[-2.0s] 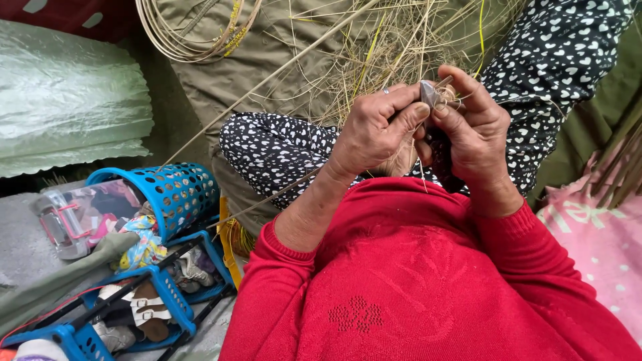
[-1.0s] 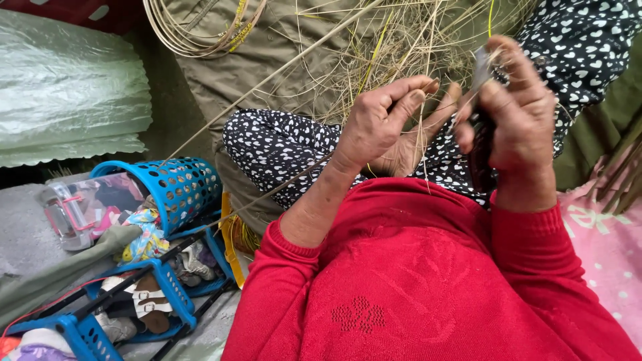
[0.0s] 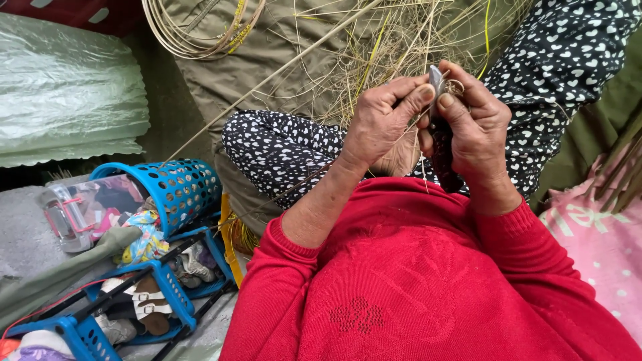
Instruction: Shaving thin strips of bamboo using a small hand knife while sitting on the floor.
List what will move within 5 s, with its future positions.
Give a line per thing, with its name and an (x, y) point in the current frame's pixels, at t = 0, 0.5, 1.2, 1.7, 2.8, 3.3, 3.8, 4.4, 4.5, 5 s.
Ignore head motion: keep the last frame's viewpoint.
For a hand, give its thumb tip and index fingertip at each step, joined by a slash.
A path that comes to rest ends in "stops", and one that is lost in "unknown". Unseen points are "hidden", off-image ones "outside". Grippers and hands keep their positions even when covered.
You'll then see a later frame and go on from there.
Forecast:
small knife with dark handle: (440, 128) (440, 130) (441, 127) (450, 134) (405, 110) (396, 88) stops
long brown bamboo strip: (326, 168) (325, 165) (324, 162) (322, 160) (305, 158) (314, 161) (316, 114) (337, 122) (340, 125) (297, 163)
left hand: (431, 98)/(438, 78) (421, 91)/(434, 69) (429, 96)/(434, 78) (426, 91)/(437, 74) (410, 76)/(421, 50) (427, 92)/(435, 72) (291, 127)/(292, 124) (316, 135)/(316, 132) (319, 136)/(319, 133) (365, 169)/(366, 166)
right hand: (441, 98)/(442, 63) (436, 100)/(446, 52) (445, 96)/(443, 65) (446, 105)/(450, 54) (402, 77)/(403, 68) (431, 84)/(410, 106) unknown

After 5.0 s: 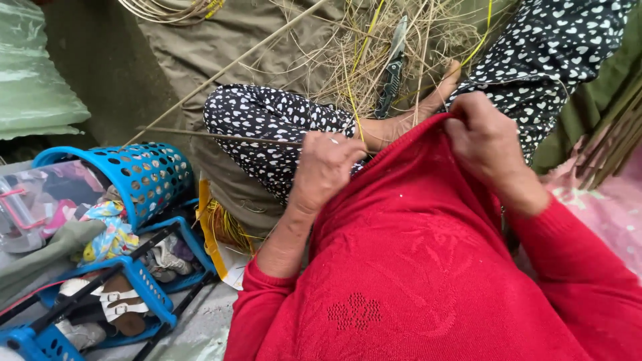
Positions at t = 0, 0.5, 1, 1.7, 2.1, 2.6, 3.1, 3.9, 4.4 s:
long brown bamboo strip: (291, 143) (313, 110) (349, 136) (335, 141) (326, 150) (280, 156) (245, 154) (256, 167) (249, 165)
left hand: (363, 151)/(364, 147) (385, 132)/(383, 128) (273, 115)/(308, 113) (245, 147)/(279, 147) (186, 217)/(233, 207) (66, 228)/(118, 200) (9, 220)/(59, 190) (120, 335)/(162, 267) (68, 288)/(116, 236)
right hand: (452, 123)/(455, 115) (393, 147)/(396, 139) (379, 146)/(381, 144) (353, 144)/(350, 146) (365, 151)/(363, 152) (377, 149)/(372, 148) (357, 158)/(353, 155) (351, 139)/(362, 148) (376, 161)/(374, 159)

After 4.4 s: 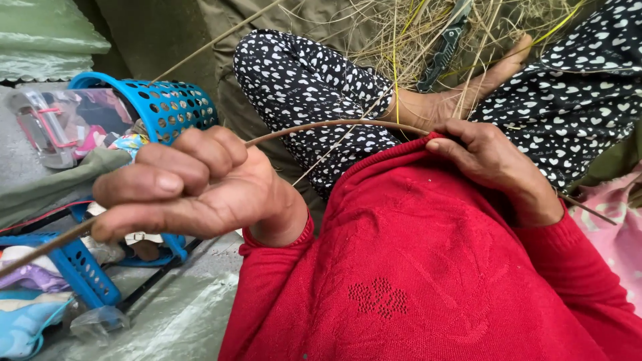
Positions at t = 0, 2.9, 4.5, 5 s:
long brown bamboo strip: (301, 127) hidden hidden (388, 109)
right hand: (432, 145)/(429, 143) outside unknown

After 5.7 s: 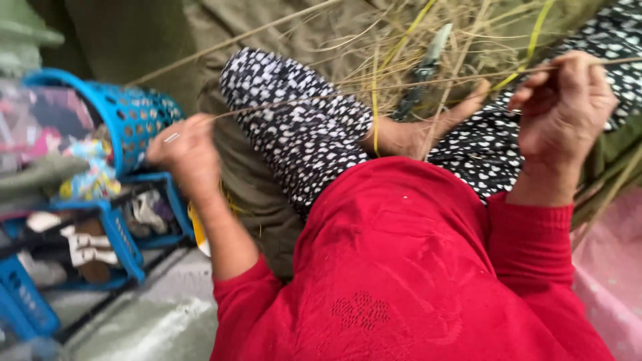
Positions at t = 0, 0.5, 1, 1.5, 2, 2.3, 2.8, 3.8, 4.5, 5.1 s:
small knife with dark handle: (425, 70) (425, 70) (425, 70) (425, 70) (425, 70) (425, 70) (425, 70) (449, 89) (437, 109) (404, 191)
long brown bamboo strip: (391, 87) (421, 111) (434, 114) (455, 114) (457, 114) (452, 115) (396, 93) (397, 80) (376, 120) (348, 157)
left hand: (204, 125)/(208, 122) (310, 106)/(319, 93) (395, 130)/(394, 126) (362, 139)/(364, 134) (336, 157)/(338, 153) (337, 155)/(339, 152) (356, 123)/(357, 121) (360, 112)/(361, 113) (316, 150)/(320, 147) (285, 111)/(284, 106)
right hand: (578, 58)/(565, 65) (456, 91)/(453, 97) (488, 91)/(476, 95) (574, 79)/(556, 81) (639, 61)/(619, 63) (637, 56)/(608, 50) (429, 90)/(420, 91) (454, 73)/(450, 71) (444, 79)/(434, 85) (405, 196)/(399, 204)

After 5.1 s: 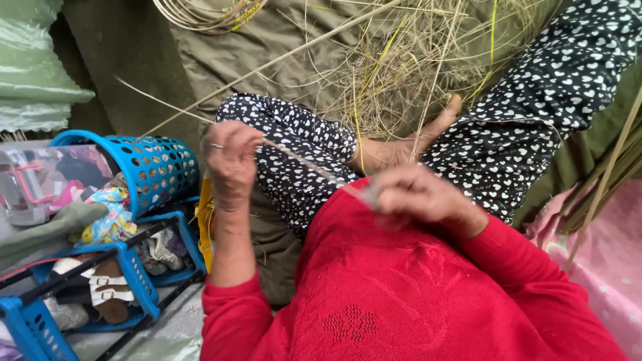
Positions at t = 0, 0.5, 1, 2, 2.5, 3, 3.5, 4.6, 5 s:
small knife with dark handle: (386, 203) (404, 189) (507, 148) (515, 141) (512, 142) (508, 138) (504, 137) (422, 155) (431, 120)
long brown bamboo strip: (326, 174) (338, 141) hidden hidden hidden hidden hidden hidden hidden
thin pale bamboo strip: (437, 72) (437, 72) (437, 72) (437, 72) (472, 75) (535, 76) (423, 92) (354, 105) (378, 119)
left hand: (266, 138)/(266, 134) (278, 113)/(288, 107) (372, 61)/(378, 56) (437, 95)/(437, 101) (439, 88)/(441, 73) (469, 92)/(471, 75) (343, 169)/(352, 165) (341, 131)/(349, 125) (331, 154)/(339, 152)
right hand: (381, 205)/(378, 213) (395, 192)/(388, 195) (535, 114)/(491, 143) (531, 108)/(502, 118) (527, 108)/(499, 118) (521, 106)/(495, 115) (513, 106)/(489, 110) (415, 133)/(397, 112) (426, 83)/(415, 67)

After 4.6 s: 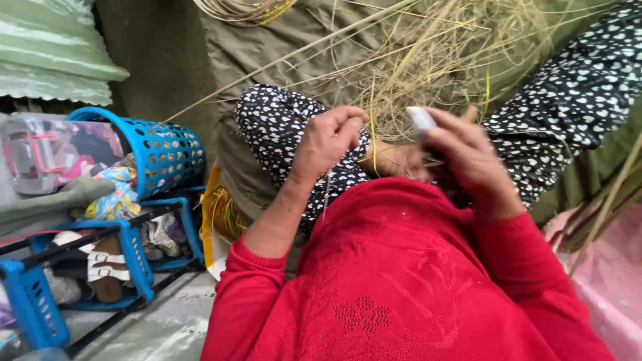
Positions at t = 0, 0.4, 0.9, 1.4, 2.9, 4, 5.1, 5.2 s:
small knife with dark handle: (437, 152) (447, 121) (416, 148) (424, 145) (419, 146) (514, 102) (412, 163) (411, 163)
thin pale bamboo strip: (399, 72) (420, 91) (440, 71) (434, 83) (414, 94) (386, 116) (411, 115) (411, 115)
left hand: (358, 123)/(366, 119) (345, 146)/(353, 145) (395, 116)/(393, 116) (374, 139)/(375, 140) (395, 125)/(393, 122) (322, 180)/(324, 179) (371, 164)/(371, 154) (371, 164)/(372, 153)
right hand: (431, 131)/(415, 110) (446, 84)/(436, 68) (411, 117)/(401, 96) (408, 121)/(398, 105) (410, 121)/(400, 106) (523, 54)/(516, 53) (406, 144)/(391, 129) (406, 144)/(392, 128)

